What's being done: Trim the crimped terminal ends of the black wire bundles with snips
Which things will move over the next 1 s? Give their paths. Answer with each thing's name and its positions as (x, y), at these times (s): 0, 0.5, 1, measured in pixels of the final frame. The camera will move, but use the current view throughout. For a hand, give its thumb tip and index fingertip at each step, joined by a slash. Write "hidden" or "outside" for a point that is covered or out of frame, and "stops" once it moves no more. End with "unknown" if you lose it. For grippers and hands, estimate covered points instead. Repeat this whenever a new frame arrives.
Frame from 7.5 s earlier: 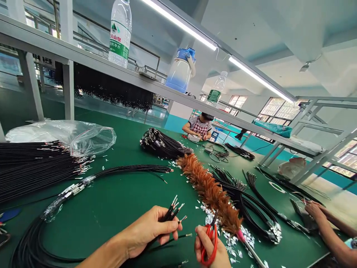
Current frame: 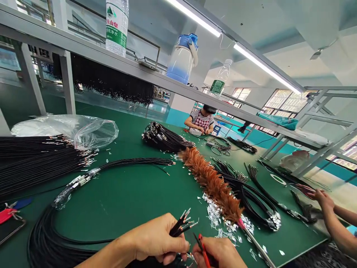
black wire bundle: (176, 230) (177, 231) (171, 209)
red-handled snips: (203, 251) (210, 238) (215, 226)
left hand: (185, 248)/(183, 259) (187, 252)/(184, 259) (182, 211)/(181, 217)

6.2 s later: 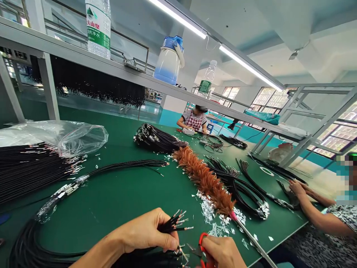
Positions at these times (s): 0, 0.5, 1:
black wire bundle: (168, 226) (169, 233) (169, 231)
red-handled snips: (202, 254) (195, 257) (194, 253)
left hand: (178, 248)/(177, 252) (177, 258)/(177, 263) (177, 252)/(176, 257)
right hand: (193, 264)/(205, 261) outside/(197, 260) (192, 250)/(198, 256)

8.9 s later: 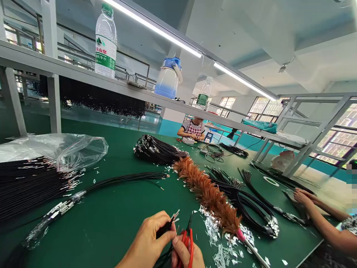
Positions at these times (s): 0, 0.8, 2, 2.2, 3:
black wire bundle: (165, 229) (164, 231) (167, 238) (165, 229) (166, 225)
red-handled snips: (186, 238) (195, 257) outside (202, 261) (194, 242)
left hand: (175, 228)/(174, 239) (179, 231)/(179, 242) (180, 239)/(180, 250) (177, 235)/(175, 240) (175, 228)/(173, 237)
right hand: (175, 235)/(174, 258) (184, 255)/outside outside (193, 262)/outside (182, 229)/(181, 241)

